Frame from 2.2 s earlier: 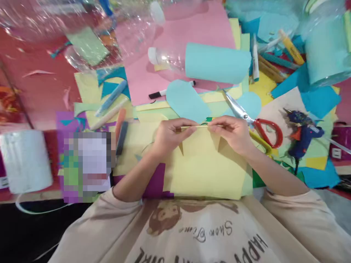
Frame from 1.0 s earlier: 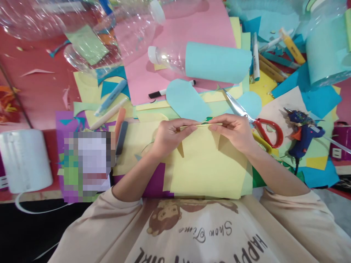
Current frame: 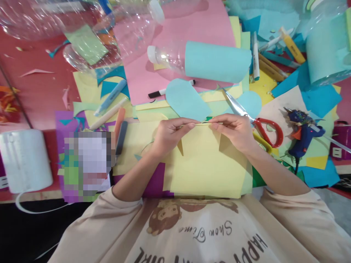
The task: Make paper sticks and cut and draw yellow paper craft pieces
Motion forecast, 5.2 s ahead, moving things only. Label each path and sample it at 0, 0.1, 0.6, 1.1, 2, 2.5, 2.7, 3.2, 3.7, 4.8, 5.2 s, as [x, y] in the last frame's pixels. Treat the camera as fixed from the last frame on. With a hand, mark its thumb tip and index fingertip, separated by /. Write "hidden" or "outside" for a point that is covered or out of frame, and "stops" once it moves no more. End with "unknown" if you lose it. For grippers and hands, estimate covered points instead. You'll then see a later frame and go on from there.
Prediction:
left hand: [196, 123]/[197, 124] [196, 123]/[198, 123] [196, 126]/[198, 123] [196, 127]/[196, 124] [203, 129]/[201, 129] [202, 128]/[198, 128] [202, 128]/[199, 128] [201, 128]/[199, 128] stops

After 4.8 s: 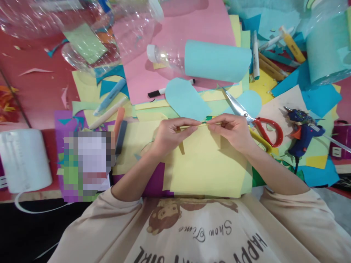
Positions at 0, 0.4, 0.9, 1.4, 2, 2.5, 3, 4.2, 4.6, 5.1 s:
small yellow paper piece rolled into a stick: [201, 136] [201, 139] [202, 141] [202, 138] [201, 139] [201, 137] [202, 134] [218, 128] [220, 129] [216, 137]
left hand: [198, 127]/[200, 124] [199, 129]/[201, 128] [200, 127]/[201, 128] [200, 129]/[199, 124] [201, 128]/[197, 122] [198, 124]/[199, 124] [200, 127]/[197, 122] [202, 136]/[208, 139] [206, 140]/[213, 139] [209, 167]/[207, 113]

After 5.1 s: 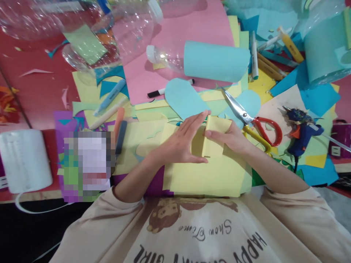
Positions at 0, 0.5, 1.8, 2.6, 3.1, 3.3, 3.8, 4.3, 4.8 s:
small yellow paper piece rolled into a stick: [216, 137] [212, 132] [213, 132] [211, 131] [211, 131] [211, 131] [207, 130] stops
left hand: [209, 166]/[207, 112] [210, 161]/[202, 106] [211, 156]/[211, 114] [210, 157]/[205, 110] [210, 161]/[204, 113] [210, 161]/[202, 112] [210, 157]/[202, 108] [208, 150]/[208, 113] [209, 150]/[205, 110]
right hand: [204, 132]/[203, 128] [205, 130]/[201, 131] [203, 133]/[210, 119] [201, 134]/[205, 136] [201, 134]/[207, 138] [202, 133]/[207, 139] [203, 129]/[212, 141] [202, 133]/[212, 139] [201, 134]/[201, 142]

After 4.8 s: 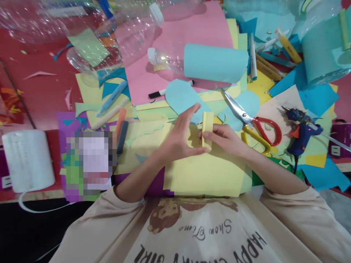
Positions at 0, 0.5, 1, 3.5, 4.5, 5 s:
small yellow paper piece rolled into a stick: [207, 131] [204, 133] [200, 129] [210, 135] [209, 125] [198, 125]
blue hot glue gun: [303, 130] [303, 130] [303, 130] [254, 121] [287, 120] [311, 120]
white paper scrap: [282, 113] [282, 113] [282, 113] [222, 120] [253, 121] [274, 122]
dark blue paper sheet: [304, 91] [304, 91] [304, 91] [250, 72] [258, 75] [263, 78]
left hand: [208, 150]/[204, 110] [199, 132]/[198, 134] [197, 128]/[196, 130] [206, 139]/[211, 136] [203, 137]/[206, 138] [196, 122]/[192, 128]
right hand: [201, 133]/[201, 142] [198, 136]/[208, 147] unknown

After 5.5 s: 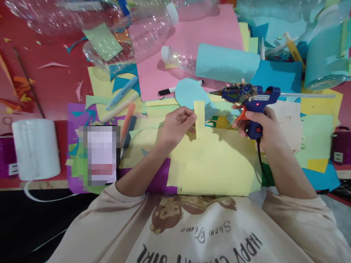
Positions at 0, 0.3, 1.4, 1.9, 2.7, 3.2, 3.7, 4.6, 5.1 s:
small yellow paper piece rolled into a stick: [200, 119] [200, 121] [201, 122] [200, 121] [197, 118] [196, 116] [194, 114] [191, 111] [189, 110]
blue hot glue gun: [253, 101] [252, 110] [245, 116] [244, 117] [240, 120] [238, 121] [236, 122] [234, 124] [233, 125]
left hand: [199, 116]/[193, 120] [201, 117]/[194, 121] [200, 120]/[195, 123] [198, 119]/[193, 123] [197, 116]/[191, 119] [196, 114]/[189, 117] [193, 112]/[188, 116] [188, 109]/[184, 113] [187, 107]/[181, 112]
right hand: [244, 115]/[239, 114] [237, 122]/[235, 124] [232, 125]/[235, 132] [229, 127]/[234, 134] [226, 130]/[234, 135] [225, 131]/[234, 137] [224, 133]/[234, 139] [223, 135]/[232, 139] [222, 136]/[231, 139]

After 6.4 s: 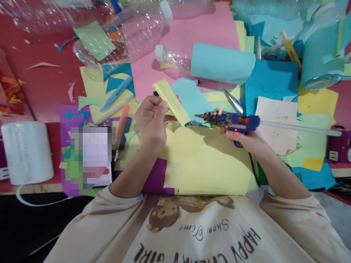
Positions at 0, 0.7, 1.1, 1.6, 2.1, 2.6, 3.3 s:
small yellow paper piece rolled into a stick: [172, 103] [180, 106] [182, 108] [191, 116] [195, 115] [201, 119] [203, 123]
blue hot glue gun: [234, 122] [281, 120] [300, 119] [295, 116] stops
white paper scrap: [277, 126] [298, 139] [308, 144] [310, 135] stops
dark blue paper sheet: [271, 82] [279, 91] [282, 94] [279, 93] stops
left hand: [169, 99]/[167, 106] [175, 103]/[173, 109] [178, 103]/[174, 110] [188, 110]/[183, 117] [194, 116]/[189, 116] [201, 122]/[193, 123] [201, 125]/[192, 110]

